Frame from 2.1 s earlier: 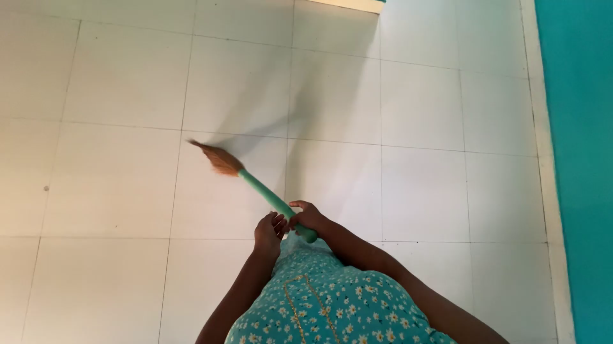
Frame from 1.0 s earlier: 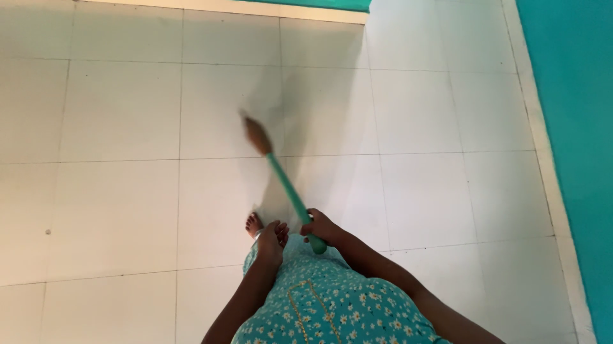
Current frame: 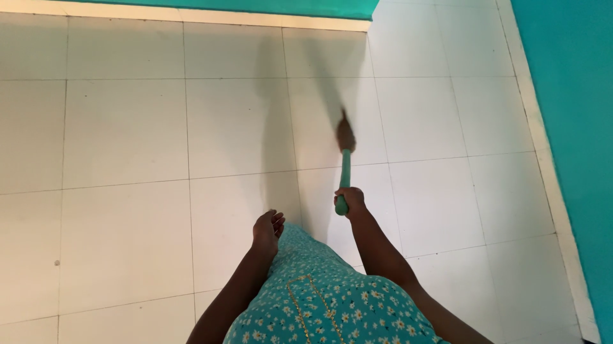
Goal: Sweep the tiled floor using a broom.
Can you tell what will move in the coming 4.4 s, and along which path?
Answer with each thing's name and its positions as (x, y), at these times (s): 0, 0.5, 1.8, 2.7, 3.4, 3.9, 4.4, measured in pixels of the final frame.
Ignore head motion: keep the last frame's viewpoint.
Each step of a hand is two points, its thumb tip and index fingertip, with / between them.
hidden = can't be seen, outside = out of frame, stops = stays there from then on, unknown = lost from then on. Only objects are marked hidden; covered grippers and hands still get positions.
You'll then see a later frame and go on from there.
grass broom with green handle: (346, 162) (270, 159) (310, 154) (294, 125) (292, 96) (253, 105) (323, 83)
left hand: (271, 211)/(276, 211) (261, 209)/(265, 209) (254, 215)/(260, 214) (259, 183)/(264, 183) (272, 160)/(277, 162) (266, 154)/(270, 156) (251, 126)/(252, 129)
right hand: (336, 192)/(339, 193) (288, 212)/(296, 196) (307, 186)/(309, 187) (307, 164)/(314, 155) (302, 140)/(311, 133) (291, 142)/(292, 132) (314, 114)/(316, 114)

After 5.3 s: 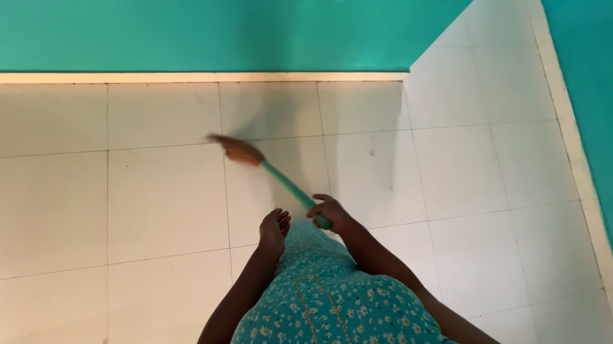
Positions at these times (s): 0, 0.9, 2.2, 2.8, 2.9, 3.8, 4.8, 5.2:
grass broom with green handle: (273, 171) (341, 143) (393, 105) (327, 88) (309, 83) (386, 125) (388, 143) (406, 131)
left hand: (277, 210)/(281, 210) (283, 198)/(287, 199) (318, 140)/(322, 144) (311, 124)/(314, 129) (305, 124)/(308, 130) (301, 124)/(303, 129) (338, 137)/(334, 144) (337, 134)/(337, 139)
right hand: (309, 215)/(312, 197) (332, 189)/(348, 179) (384, 136)/(381, 140) (350, 146)/(358, 140) (336, 143)/(342, 137) (362, 149)/(371, 155) (370, 193)/(383, 198) (368, 167)/(380, 175)

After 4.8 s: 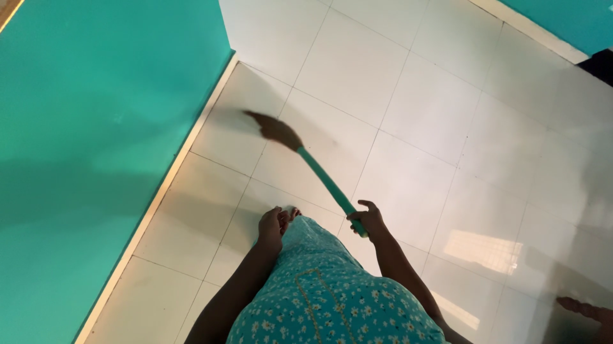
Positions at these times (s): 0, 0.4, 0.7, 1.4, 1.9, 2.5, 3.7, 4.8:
grass broom with green handle: (311, 162) (314, 148) (296, 166) (280, 160) (271, 156) (273, 178) (195, 170) (234, 213)
left hand: (279, 207)/(283, 215) (275, 205)/(279, 206) (276, 197)/(280, 200) (264, 199)/(260, 209) (270, 200)/(271, 207) (248, 228)/(245, 227) (144, 228)/(148, 213) (185, 223)/(187, 227)
right hand: (350, 216)/(358, 201) (330, 212)/(340, 198) (335, 219)/(338, 209) (285, 211)/(282, 209) (271, 205)/(260, 206) (269, 234)/(263, 232) (154, 206)/(161, 203) (198, 211)/(194, 213)

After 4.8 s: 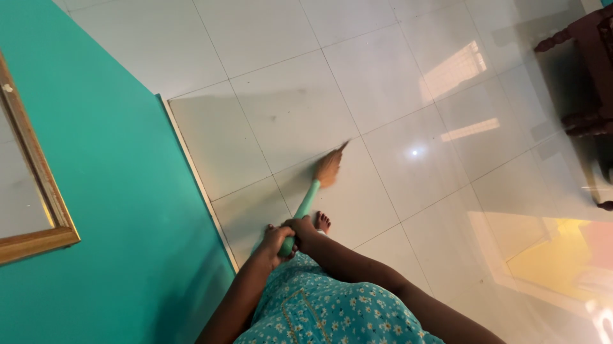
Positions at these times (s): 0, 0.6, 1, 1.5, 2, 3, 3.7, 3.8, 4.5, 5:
grass broom with green handle: (311, 194) (256, 158) (294, 137) (338, 173) (285, 133) (383, 172) (339, 100) (346, 98) (376, 149) (361, 92)
left hand: (293, 231)/(295, 234) (283, 212)/(283, 211) (302, 215)/(296, 199) (325, 212)/(324, 206) (324, 179)/(310, 173) (360, 193)/(361, 194) (346, 151)/(339, 145) (349, 156)/(341, 146) (343, 168)/(347, 165) (357, 141)/(353, 135)
right hand: (286, 219)/(282, 224) (264, 209)/(268, 198) (287, 199)/(300, 181) (316, 199)/(322, 198) (304, 175)/(305, 159) (356, 181)/(354, 185) (328, 143)/(336, 136) (332, 144)/(342, 137) (340, 157)/(345, 160) (344, 133)/(354, 129)

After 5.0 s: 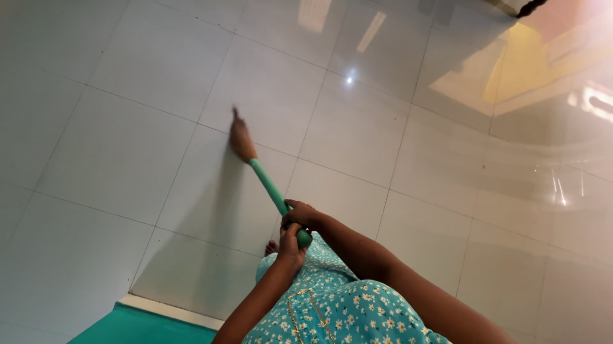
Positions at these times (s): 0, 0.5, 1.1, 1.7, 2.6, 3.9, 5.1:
grass broom with green handle: (263, 176) (309, 139) (342, 151) (289, 156) (316, 112) (325, 97) (285, 45)
left hand: (299, 224)/(291, 216) (343, 205)/(325, 196) (322, 200)/(323, 203) (317, 189)/(319, 192) (289, 159)/(291, 162) (280, 146)/(283, 149) (297, 102)/(299, 107)
right hand: (284, 224)/(288, 203) (326, 198)/(331, 180) (333, 193)/(340, 184) (337, 193)/(328, 176) (320, 154)/(331, 141) (325, 130)/(333, 124) (325, 87)/(320, 78)

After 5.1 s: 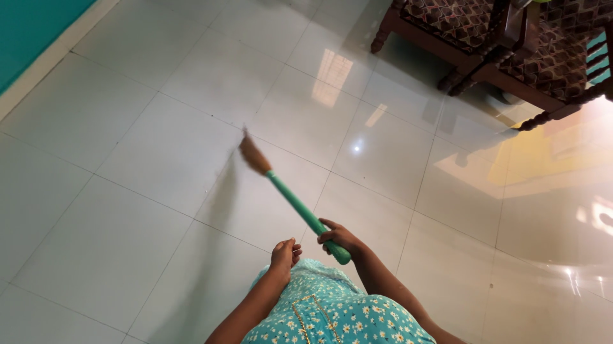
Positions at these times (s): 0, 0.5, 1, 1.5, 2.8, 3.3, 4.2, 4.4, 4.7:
grass broom with green handle: (284, 190) (317, 193) (262, 216) (299, 186) (253, 163) (321, 133) (265, 132) (273, 121) (316, 99)
left hand: (292, 239)/(295, 242) (284, 246)/(286, 248) (289, 241)/(291, 244) (298, 231)/(300, 233) (272, 190)/(275, 194) (276, 186)/(280, 191) (292, 161)/(297, 164) (295, 157)/(297, 159) (292, 156)/(295, 159)
right hand: (321, 242)/(318, 221) (324, 233)/(330, 217) (306, 251)/(299, 232) (337, 239)/(334, 217) (299, 208)/(295, 191) (326, 163)/(332, 159) (310, 156)/(302, 147) (323, 151)/(316, 140) (340, 138)/(340, 130)

